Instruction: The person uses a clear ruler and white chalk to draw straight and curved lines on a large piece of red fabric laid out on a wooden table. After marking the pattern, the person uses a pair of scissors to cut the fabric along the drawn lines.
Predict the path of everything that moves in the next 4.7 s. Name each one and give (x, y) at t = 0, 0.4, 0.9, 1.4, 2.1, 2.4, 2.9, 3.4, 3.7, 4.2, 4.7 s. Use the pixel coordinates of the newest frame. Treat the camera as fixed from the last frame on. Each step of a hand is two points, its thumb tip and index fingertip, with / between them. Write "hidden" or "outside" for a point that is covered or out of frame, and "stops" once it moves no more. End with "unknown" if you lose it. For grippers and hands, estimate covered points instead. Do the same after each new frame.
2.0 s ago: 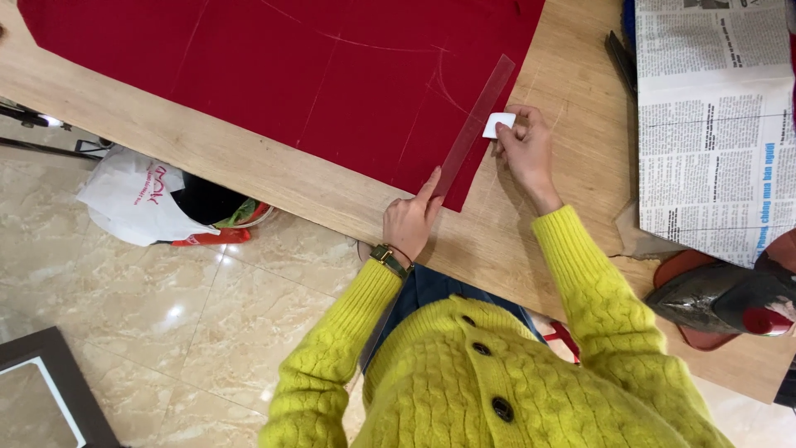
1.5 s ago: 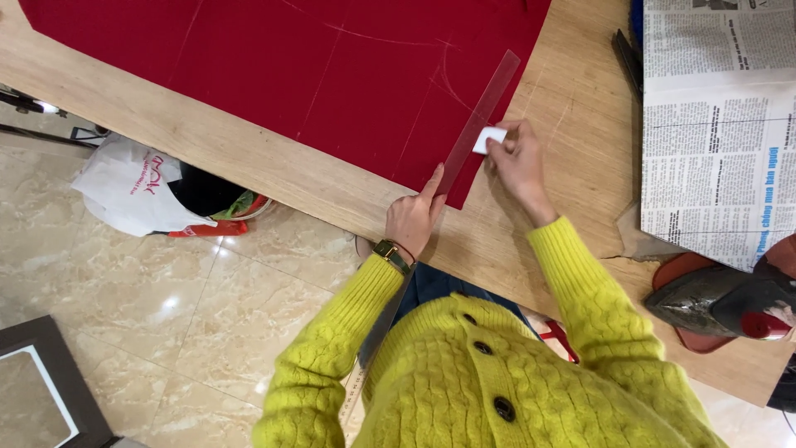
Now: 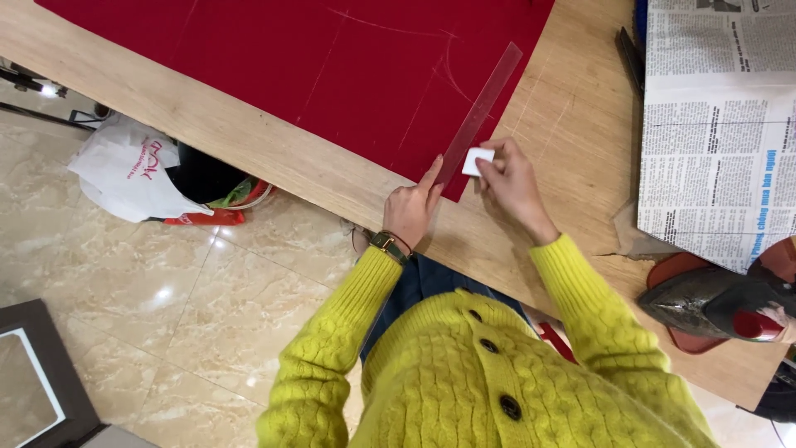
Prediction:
clear plastic ruler: (429, 204) (429, 202) (431, 206) (281, 177) (37, 275) (33, 179) (468, 21) (585, 100) stops
white tailor's chalk: (478, 162) (477, 154) (460, 231) (586, 207) (582, 207) (582, 207) (582, 207) (582, 207) (584, 204) (576, 204) (577, 194)
left hand: (441, 190)/(441, 158) (441, 190)/(441, 158) (442, 192)/(441, 159) (294, 211)/(261, 189) (66, 288)/outside (12, 186)/outside (346, 161)/(350, 144) (359, 180)/(365, 172) (355, 174)/(360, 166) stops
right hand: (478, 161)/(480, 146) (475, 154)/(480, 138) (464, 233)/(455, 214) (590, 212)/(598, 195) (388, 249)/(381, 221) (311, 248)/(304, 231) (469, 205)/(471, 212) (538, 184)/(571, 172) (574, 199)/(596, 193) (569, 206)/(593, 215) (574, 201)/(586, 198)

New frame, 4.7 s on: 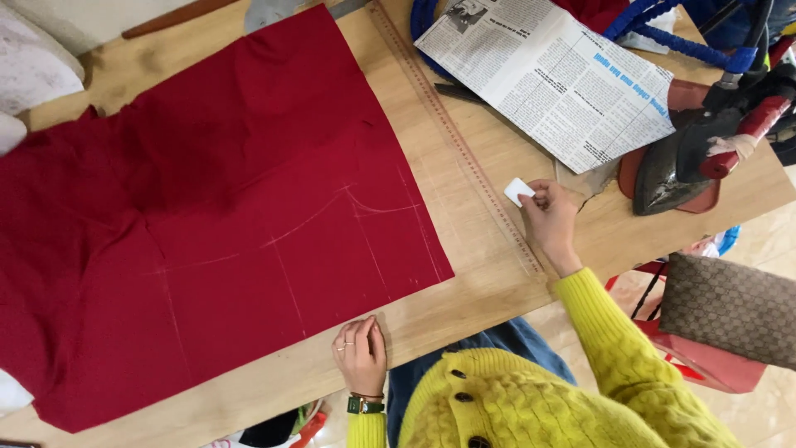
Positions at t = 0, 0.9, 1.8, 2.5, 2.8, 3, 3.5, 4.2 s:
white tailor's chalk: (519, 192) outside hidden hidden hidden hidden hidden hidden
large dark scissors: (458, 93) (458, 93) (458, 93) (458, 93) (462, 98) (487, 100) (604, 272) (506, 294)
left hand: (373, 326)/(372, 318) (389, 310)/(368, 318) (393, 318)/(369, 326) (398, 307)/(375, 315) (411, 310)/(383, 312) (423, 320)/(399, 310) (478, 339)/(458, 307) (520, 287)/(536, 296)
right hand: (522, 198)/(527, 189) outside outside (464, 92)/(447, 76) (469, 97)/(466, 91) (477, 85)/(483, 79) (602, 229)/(592, 217) (539, 340)/(534, 286)

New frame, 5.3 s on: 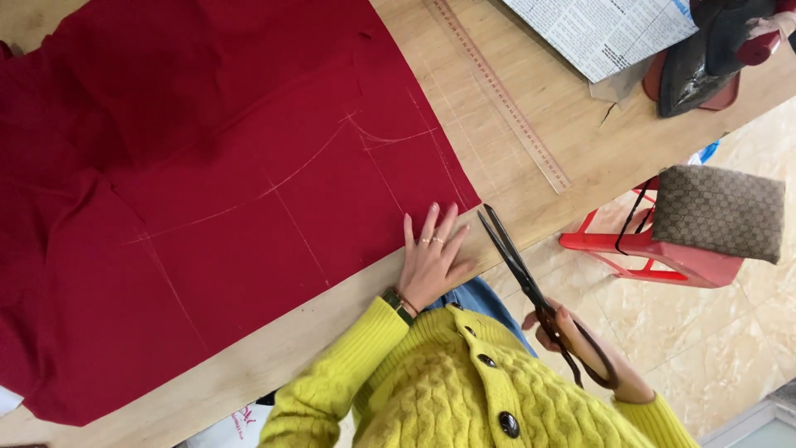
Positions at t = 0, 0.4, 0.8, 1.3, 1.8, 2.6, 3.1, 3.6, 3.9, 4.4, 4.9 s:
large dark scissors: (532, 292) (517, 277) (510, 276) (499, 258) (500, 257) (496, 253) (488, 239) (482, 229) (475, 216) (471, 209) (471, 206)
left hand: (477, 262)/(467, 224) (476, 254)/(467, 213) (473, 249)/(464, 218) (472, 248)/(464, 213) (479, 255)/(468, 214) (478, 252)/(466, 212) (474, 252)/(464, 209) (471, 250)/(463, 209) stops
right hand: (562, 309)/(524, 329) (534, 296)/(509, 275) (527, 299)/(508, 275) (506, 281)/(498, 256) (502, 277)/(499, 254) (498, 268)/(489, 258) (482, 246)/(480, 244) (480, 241)/(477, 250) (472, 224)/(471, 236) (470, 212)/(468, 228) (468, 209)/(469, 230)

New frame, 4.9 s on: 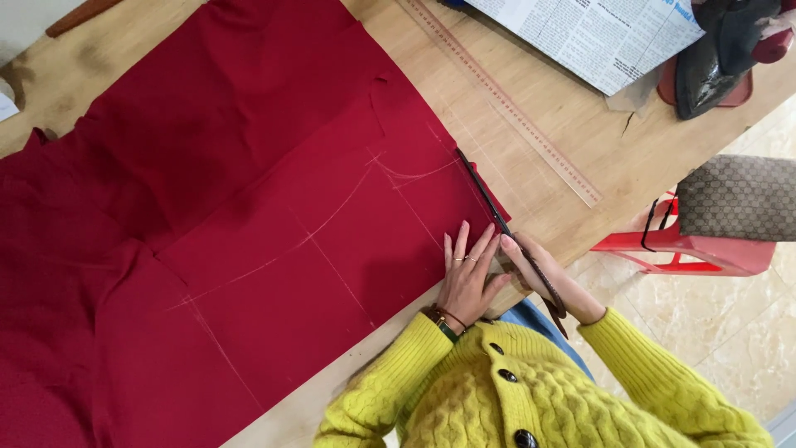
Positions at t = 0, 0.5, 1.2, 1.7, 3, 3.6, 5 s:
large dark scissors: (506, 230) (509, 232) (552, 222) (589, 230) (582, 314) (572, 308) (551, 284)
left hand: (512, 273)/(501, 234) (510, 273)/(499, 234) (498, 251)/(495, 230) (496, 205)/(469, 177) (512, 272)/(504, 236) (525, 279)/(500, 228) (503, 257)/(492, 243)
right hand: (503, 233)/(506, 253) (505, 236)/(497, 260) (564, 231)/(548, 248) (600, 237)/(590, 267) (611, 321)/(558, 317) (596, 314)/(549, 316) (558, 294)/(538, 313)

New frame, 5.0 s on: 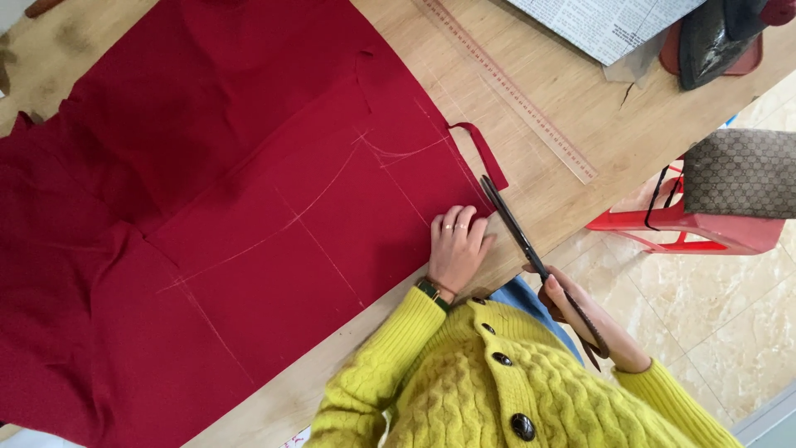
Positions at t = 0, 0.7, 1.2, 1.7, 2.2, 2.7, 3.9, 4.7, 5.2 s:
large dark scissors: (537, 263) (539, 269) (538, 271) (525, 253) (524, 250) (524, 253) (510, 237) (499, 224) (529, 248)
large red fabric: (230, 209) (231, 208) (230, 208) (226, 209) (223, 207) (225, 204) (218, 198) stops
left hand: (494, 236)/(482, 222) (470, 204)/(472, 200) (477, 204)/(467, 210) (477, 204)/(468, 212) (477, 205)/(469, 210) (476, 205)/(469, 212) (473, 205)/(470, 206) (470, 206)/(467, 204) (488, 207)/(468, 196)
right hand: (544, 272)/(525, 292) (552, 281)/(523, 288) (550, 283)/(523, 286) (535, 266)/(513, 272) (519, 264)/(514, 257) (525, 263)/(517, 276) (516, 244)/(505, 264) (506, 230)/(492, 254) (538, 260)/(518, 270)

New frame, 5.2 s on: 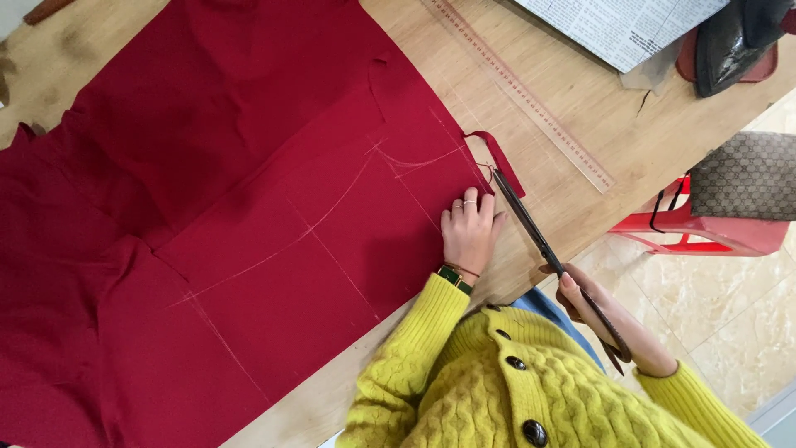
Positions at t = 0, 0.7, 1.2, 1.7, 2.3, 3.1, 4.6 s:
large dark scissors: (552, 259) (535, 248) (534, 246) (522, 232) (516, 232) (523, 236) (513, 221)
left hand: (505, 215)/(485, 205) (472, 198)/(469, 200) stops
right hand: (563, 272)/(540, 281) (547, 252)/(521, 269) (546, 256)/(531, 282) (530, 235)/(516, 265) (516, 245)/(506, 249) (533, 238)/(525, 267) (514, 225)/(508, 255)

